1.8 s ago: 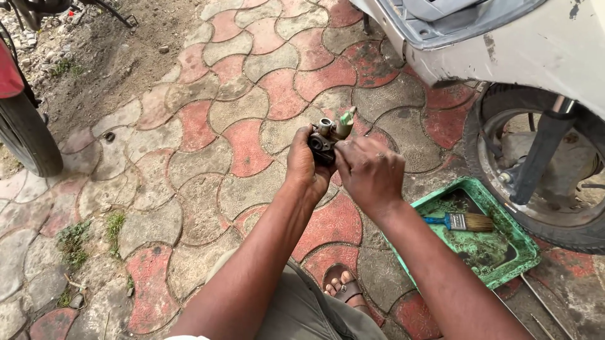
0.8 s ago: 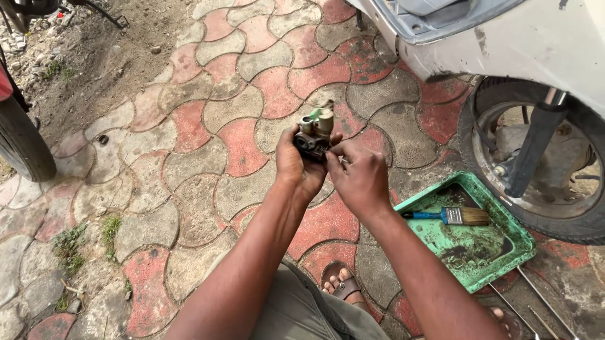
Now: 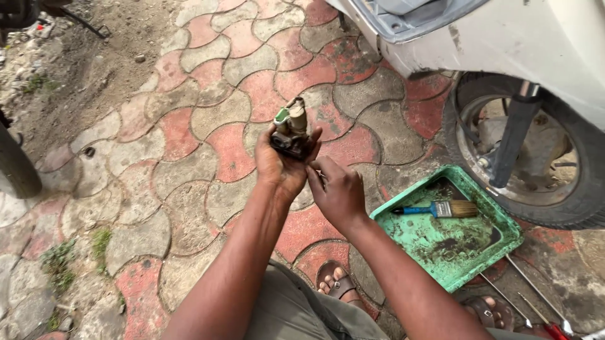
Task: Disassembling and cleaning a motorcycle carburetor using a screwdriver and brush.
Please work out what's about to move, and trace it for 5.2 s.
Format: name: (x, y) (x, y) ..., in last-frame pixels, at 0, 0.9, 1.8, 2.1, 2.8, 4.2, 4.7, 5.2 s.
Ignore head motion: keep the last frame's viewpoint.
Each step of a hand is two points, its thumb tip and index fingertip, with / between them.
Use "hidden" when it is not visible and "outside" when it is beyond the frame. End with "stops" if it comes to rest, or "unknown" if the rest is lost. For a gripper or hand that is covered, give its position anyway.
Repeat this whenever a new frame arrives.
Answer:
metal carburetor with green connector: (292, 134) (391, 186) (331, 160) (390, 212) (400, 223) (367, 178) (433, 226) (409, 217)
red-handled screwdriver: (548, 325) (548, 325) (548, 325) (548, 325) (548, 325) (507, 257) (463, 257) (438, 261)
left hand: (273, 124)/(298, 116) (346, 159)/(350, 165) (315, 143)/(316, 150) (370, 186)/(399, 200) (427, 224)/(407, 197) (362, 151)/(369, 158) (434, 214)/(438, 202) (405, 192)/(405, 186)
right hand: (309, 162)/(315, 164) (400, 310)/(398, 306) (434, 290)/(423, 255) (430, 262)/(436, 214) (479, 223)/(457, 210) (474, 254)/(480, 245) (452, 253)/(445, 234) (421, 257)/(450, 235)

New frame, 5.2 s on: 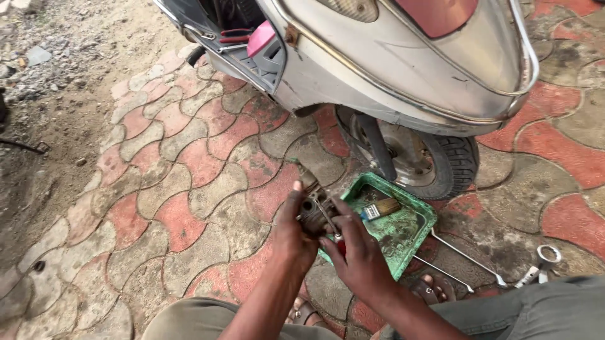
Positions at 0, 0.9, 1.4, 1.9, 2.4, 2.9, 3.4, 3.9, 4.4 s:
metal carburetor with green connector: (316, 210) (263, 195) (267, 197) (268, 195) (270, 196) (280, 194) (316, 189) (331, 193) (332, 191)
red-handled screwdriver: (338, 236) (297, 246) (302, 245) (307, 245) (314, 228) (324, 230) (378, 232) (402, 233) (415, 242)
left hand: (300, 189)/(310, 186) (236, 175)/(256, 175) (243, 176)/(262, 177) (244, 177)/(259, 177) (247, 177)/(262, 178) (264, 173)/(275, 175) (303, 168)/(308, 171) (326, 173)/(324, 176) (322, 169)/(320, 170)
right hand: (328, 238)/(342, 212) (311, 258)/(310, 244) (316, 252)/(310, 245) (316, 260)/(321, 243) (331, 239)/(328, 228) (336, 236)/(333, 226) (411, 216)/(393, 218) (393, 221)/(386, 222) (396, 225)/(377, 226)

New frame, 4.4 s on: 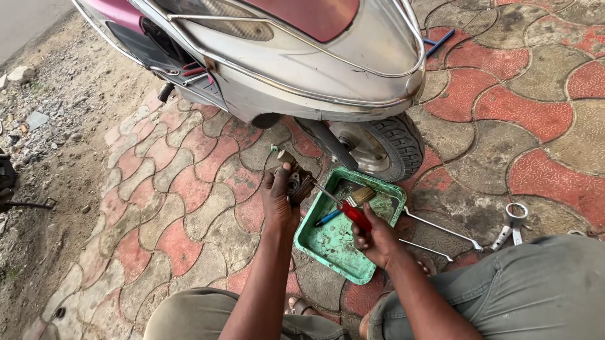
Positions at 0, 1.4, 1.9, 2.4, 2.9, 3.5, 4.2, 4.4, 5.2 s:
metal carburetor with green connector: (298, 183) (292, 186) (307, 190) (308, 195) stops
red-handled screwdriver: (346, 208) (386, 219) (423, 244) stops
left hand: (283, 165)/(285, 167) (278, 170)/(282, 171) (297, 173)/(300, 176) (296, 180)/(298, 184) stops
right hand: (368, 205)/(355, 210) (396, 181)/(394, 188) (382, 228)/(390, 216) (328, 196)/(326, 197) stops

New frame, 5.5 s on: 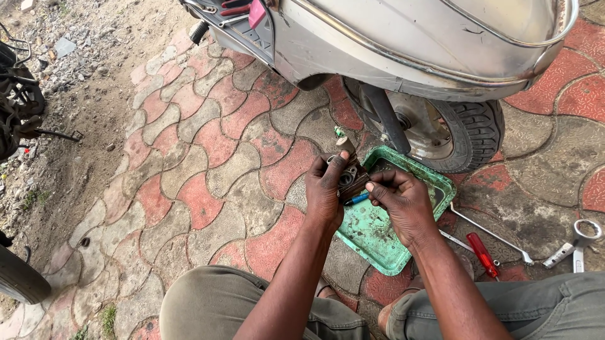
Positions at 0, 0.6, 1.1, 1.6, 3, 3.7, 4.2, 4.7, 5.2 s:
metal carburetor with green connector: (350, 177) (349, 174) (349, 176) (348, 175) (344, 172) (340, 152) (338, 152) (339, 144) (333, 142)
red-handled screwdriver: (483, 257) (483, 257) (483, 257) (483, 257) hidden (459, 220) (422, 167) (398, 163) (392, 158)
left hand: (341, 154)/(341, 158) (341, 153)/(340, 155) (343, 154)/(341, 157) (343, 155)/(342, 158) (343, 150)/(343, 153) (328, 133)/(337, 131) (330, 130)/(334, 130) (328, 127)/(330, 133) (322, 125)/(329, 129)
right hand: (370, 187)/(372, 181) (369, 186)/(372, 178) (368, 186)/(370, 179) (370, 186)/(369, 182) (381, 182)/(383, 177) (464, 230)/(463, 214) (459, 166)/(459, 162) (426, 170)/(429, 169) (429, 169)/(429, 169)

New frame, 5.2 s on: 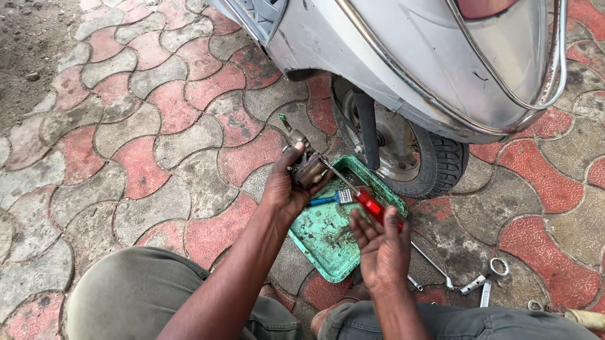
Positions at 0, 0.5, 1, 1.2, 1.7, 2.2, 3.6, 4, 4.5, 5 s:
metal carburetor with green connector: (307, 165) (315, 167) (318, 166) (317, 166) (315, 167) (319, 172) (340, 196) stops
red-handled screwdriver: (365, 199) (378, 198) (378, 201) (376, 203) (375, 204) (367, 219) (375, 237) stops
left hand: (302, 146)/(305, 151) (310, 144)/(308, 149) (313, 143)/(312, 148) (311, 144)/(307, 148) (313, 146)/(308, 149) (316, 148)/(313, 150) (348, 184)/(338, 180) stops
right hand: (389, 213)/(387, 211) (405, 215)/(398, 207) (406, 221)/(396, 211) (402, 221)/(402, 209) (397, 218)/(390, 211) (376, 224)/(368, 218) (363, 209)/(365, 210) (360, 211)/(363, 206) stops

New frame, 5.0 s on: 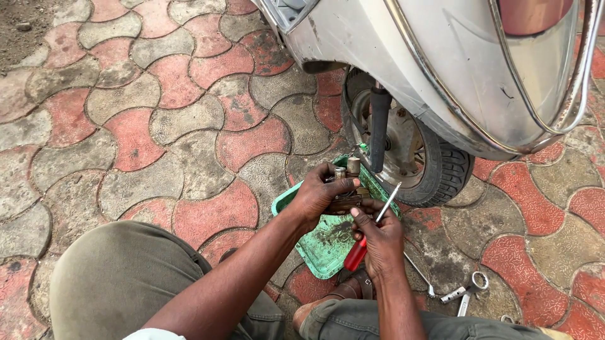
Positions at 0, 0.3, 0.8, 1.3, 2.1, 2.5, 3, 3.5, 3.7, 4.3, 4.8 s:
metal carburetor with green connector: (347, 190) (348, 188) (333, 188) (327, 174) (321, 179) (317, 177) (320, 177) (327, 175) (321, 169) (318, 160) (320, 160)
red-handled screwdriver: (368, 236) (365, 235) (357, 255) (334, 237) (329, 239) (328, 239) (328, 238) (342, 232) (355, 219) (358, 207) (359, 210)
left hand: (356, 180)/(344, 174) (355, 179)/(344, 174) (341, 169)/(332, 171) (328, 153)/(324, 158) (319, 154)/(323, 164) (317, 154)/(323, 164) (317, 155)/(324, 164) (330, 155)/(323, 160) (319, 149)/(313, 154) (308, 141)/(305, 146) (311, 141)/(307, 148)
right hand: (356, 210)/(362, 206) (354, 210)/(360, 207) (352, 236)/(352, 235) (332, 251)/(338, 236) (325, 254)/(330, 243) (327, 254)/(329, 244) (327, 252)/(328, 241) (352, 243)/(359, 232) (409, 226)/(387, 224) (387, 225)/(387, 216) (385, 227)/(388, 212)

